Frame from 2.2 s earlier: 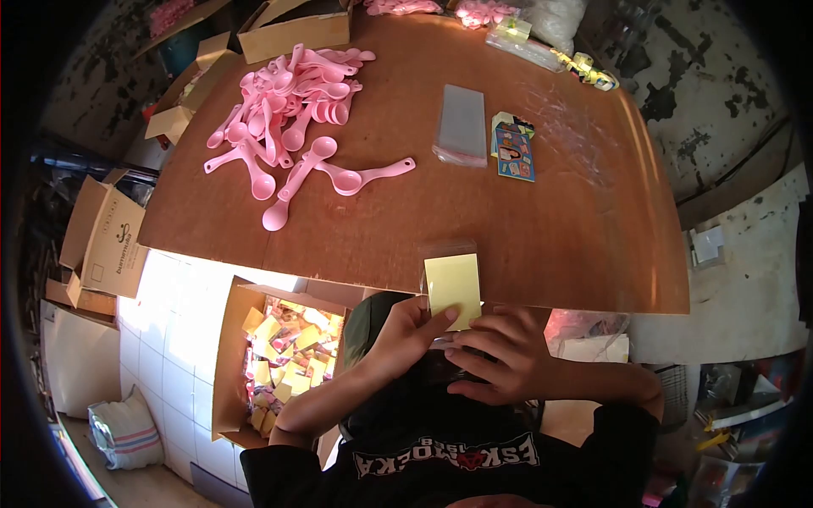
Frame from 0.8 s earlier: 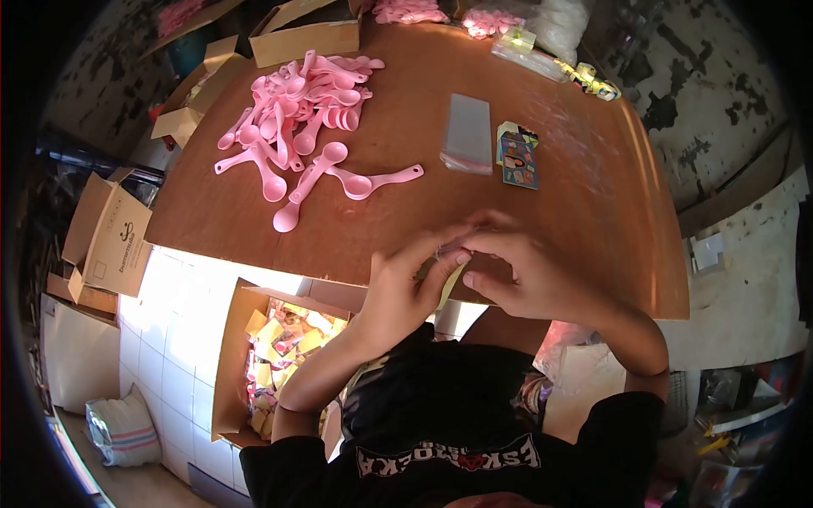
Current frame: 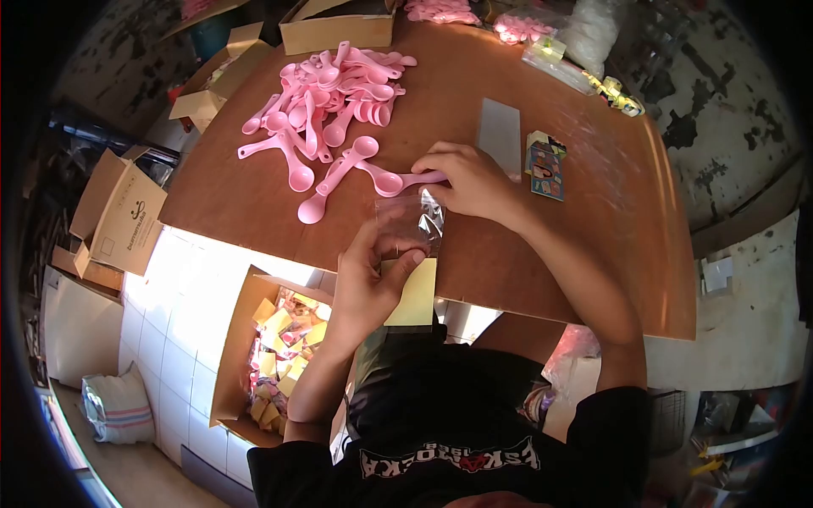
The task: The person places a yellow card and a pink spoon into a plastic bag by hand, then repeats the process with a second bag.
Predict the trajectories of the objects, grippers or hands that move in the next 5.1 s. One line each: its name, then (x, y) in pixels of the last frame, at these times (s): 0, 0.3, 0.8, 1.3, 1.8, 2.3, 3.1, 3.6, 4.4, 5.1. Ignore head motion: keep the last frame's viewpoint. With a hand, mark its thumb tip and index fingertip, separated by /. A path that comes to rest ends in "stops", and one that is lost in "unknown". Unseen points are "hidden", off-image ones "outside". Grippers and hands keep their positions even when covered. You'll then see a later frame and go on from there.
clear plastic bag: (410, 248) (414, 241) (447, 235) (481, 243) (489, 252) (493, 265) (486, 233) (499, 236) (515, 231) (524, 197)
yellow-backed card: (413, 293) (417, 288) (442, 281) (464, 285) (469, 289) (472, 283) (477, 273) (487, 276) (503, 268) (514, 223)
pink plastic spoon: (412, 180) (417, 173) (540, 159) (519, 190) (493, 253) (494, 271) (495, 236) (506, 239) (526, 231) (532, 201)
left hand: (418, 254)/(404, 211) (426, 252)/(407, 202) (456, 243)/(442, 194) (483, 250)/(478, 201) (478, 233)/(487, 216) (472, 262)/(481, 252) (464, 208)/(466, 173) (477, 209)/(474, 174) (499, 201)/(500, 168) (526, 238)/(504, 144)
right hand: (428, 185)/(423, 173) (435, 175)/(433, 168) (576, 138)/(564, 117) (536, 163)/(534, 140) (510, 224)/(515, 213) (523, 237)/(522, 230) (628, 150)/(629, 138) (619, 145)/(617, 143) (612, 152)/(609, 145) (554, 167)/(550, 163)

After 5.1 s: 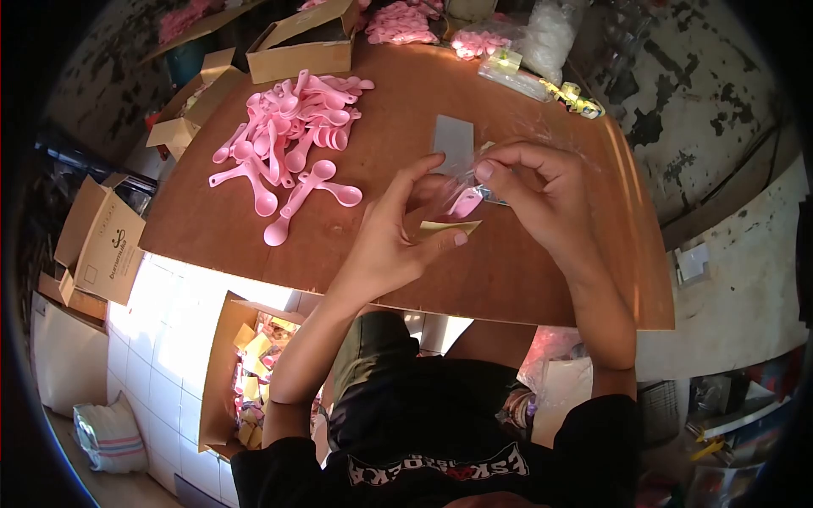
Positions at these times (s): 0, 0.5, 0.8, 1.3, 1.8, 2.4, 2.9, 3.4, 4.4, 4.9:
clear plastic bag: (457, 203) (446, 229) (442, 223) (439, 253) (440, 253) (414, 289) hidden hidden hidden hidden
yellow-backed card: (450, 229) (434, 268) (436, 267) (436, 275) (435, 272) (410, 314) hidden hidden hidden hidden
pink plastic spoon: (464, 206) (447, 235) (447, 233) (447, 237) (447, 237) (429, 267) hidden hidden hidden hidden
left hand: (465, 242)/(438, 157) (431, 236)/(419, 199) (413, 214)/(417, 207) (412, 221)/(416, 212) (411, 224)/(419, 218) (400, 302)/(406, 264) (324, 384)/(322, 344) (386, 398)/(405, 369) (417, 221)/(426, 197) (436, 177)/(435, 146)
right hand: (480, 171)/(477, 169) (467, 218)/(458, 211) (469, 216)/(460, 209) (474, 224)/(467, 217) (477, 237)/(467, 231) (461, 285)/(458, 252) (457, 173)/(458, 167) (453, 176)/(455, 173) (460, 168)/(459, 169) (473, 160)/(473, 162)

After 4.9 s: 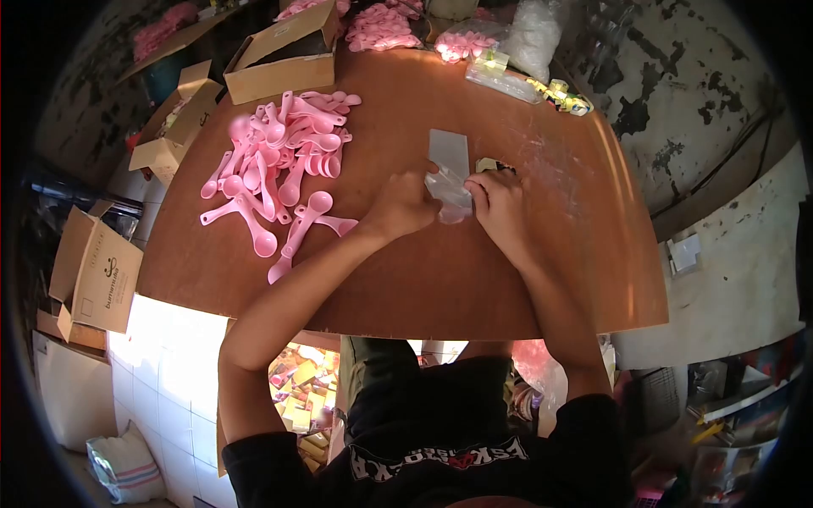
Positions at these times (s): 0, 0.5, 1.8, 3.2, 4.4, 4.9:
clear plastic bag: (451, 190) (449, 184) (437, 177) (414, 181) (404, 199) (427, 211)
yellow-backed card: hidden hidden (493, 176) (409, 204) (413, 243) (417, 237)
pink plastic spoon: (328, 221) (328, 221) hidden hidden (329, 210) (517, 150)
left hand: (437, 204)/(434, 170) (431, 194)/(461, 161) (431, 186)/(436, 180) (435, 183)/(441, 166) (451, 234)/(456, 189) (448, 229)/(454, 195)
right hand: (473, 184)/(473, 185) (467, 187)/(468, 188) (517, 191)/(516, 182) (447, 193)/(438, 181) (349, 212)/(340, 199) (522, 147)/(539, 111)

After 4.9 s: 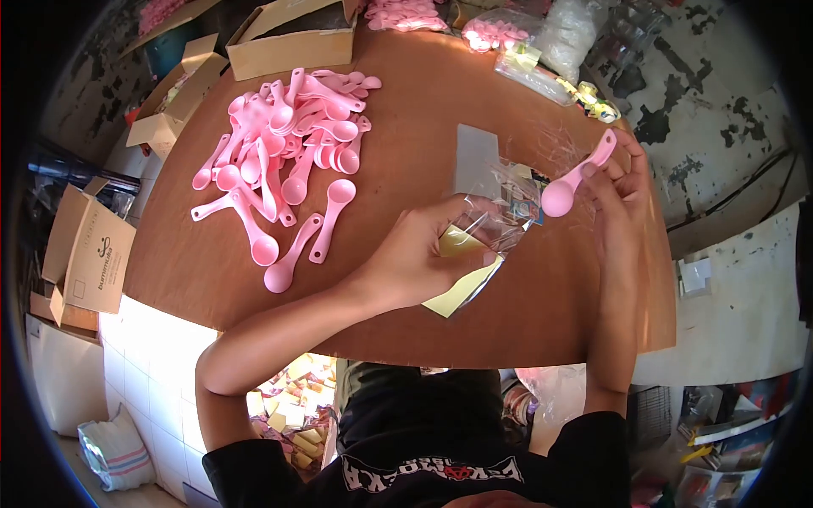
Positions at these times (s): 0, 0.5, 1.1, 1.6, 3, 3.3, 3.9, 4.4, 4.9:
clear plastic bag: (480, 248) (485, 252) (475, 266) (492, 274) (482, 275) (482, 273) (499, 287) (501, 237) (492, 225)
yellow-backed card: (461, 273) (462, 278) (447, 315) hidden (446, 329) (446, 328) (475, 326) (475, 298) (469, 283)
pink plastic spoon: (579, 174) (523, 201) (489, 255) (491, 279) (489, 271) (489, 271) (499, 286) (481, 246) (476, 231)
left hand: (492, 260)/(500, 217) (493, 269)/(497, 222) (497, 266)/(505, 220) (486, 291)/(508, 239) (490, 284)/(511, 218) (485, 286)/(506, 221) (487, 302)/(524, 245) (495, 261)/(493, 195) (490, 246)/(486, 189)
right hand: (581, 169)/(602, 130) (543, 191)/(573, 157) (515, 220)/(519, 207) (529, 239)/(541, 242) (532, 233)/(540, 232) (519, 238)/(530, 233) (544, 259)/(555, 255) (621, 196)/(619, 181) (600, 182)/(598, 173)

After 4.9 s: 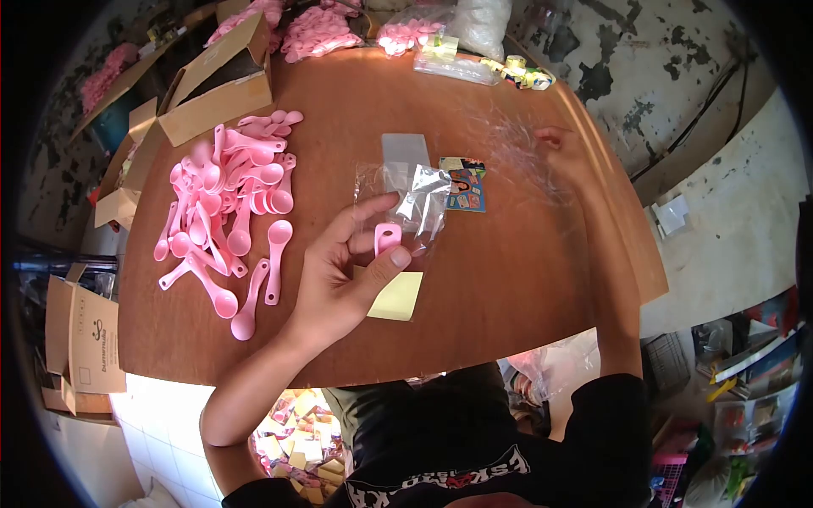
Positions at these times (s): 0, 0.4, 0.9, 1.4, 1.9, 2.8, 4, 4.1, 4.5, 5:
clear plastic bag: (403, 232) (405, 232) (392, 222) (406, 226) (411, 238) (424, 270) hidden hidden hidden hidden
yellow-backed card: (394, 295) (399, 290) (395, 248) (410, 273) (413, 274) (426, 291) hidden hidden hidden hidden
pink plastic spoon: (387, 243) (393, 244) (391, 226) (400, 235) (402, 239) (410, 252) hidden hidden hidden hidden
clear plastic bag: hidden hidden hidden hidden (408, 176) (408, 176) (407, 189) (408, 189) (406, 197) (409, 211)
left hand: (403, 254)/(391, 198) (408, 258)/(384, 191) (416, 269)/(381, 187) (406, 246)/(404, 214) (389, 229)/(398, 215) (390, 251)/(407, 236) (412, 423)/(418, 395) (407, 388)/(409, 357) (377, 217)/(378, 205) (407, 195)/(407, 177)
right hand: (538, 151)/(534, 143) (436, 223)/(421, 189) (413, 188)/(406, 183) (440, 221)/(429, 214) (441, 223)/(436, 215) (458, 238)/(445, 233) (419, 217)/(424, 212) (422, 215)/(428, 209) (413, 215)/(425, 208) (443, 202)/(443, 185)

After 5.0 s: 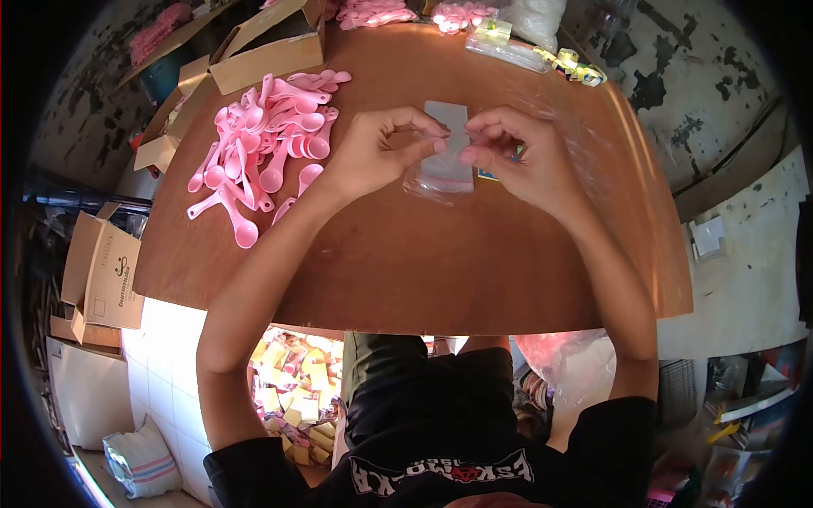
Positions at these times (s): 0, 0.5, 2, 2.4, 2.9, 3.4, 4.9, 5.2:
clear plastic bag: (438, 165) (406, 160) (396, 230) (372, 271) (406, 255) (482, 262) (466, 273) (467, 267)
yellow-backed card: hidden (500, 162) (384, 248) (362, 301) (393, 286) (472, 292) (458, 296) (459, 297)
pink plastic spoon: (307, 182) (307, 182) (307, 182) (295, 210) (482, 143) (521, 200) (503, 222) (474, 244)
left hand: (436, 146)/(438, 130) (395, 153)/(393, 133) (409, 256)/(387, 188) (380, 291)/(365, 249) (412, 279)/(394, 236) (480, 275)/(476, 249) (473, 281)/(468, 243) (472, 276)/(467, 234)
right hand: (471, 157)/(473, 141) (518, 178)/(516, 167) (424, 239)/(407, 225) (314, 190)/(292, 184) (464, 153)/(474, 104) (521, 204)/(546, 141) (504, 226)/(526, 160) (483, 238)/(483, 201)

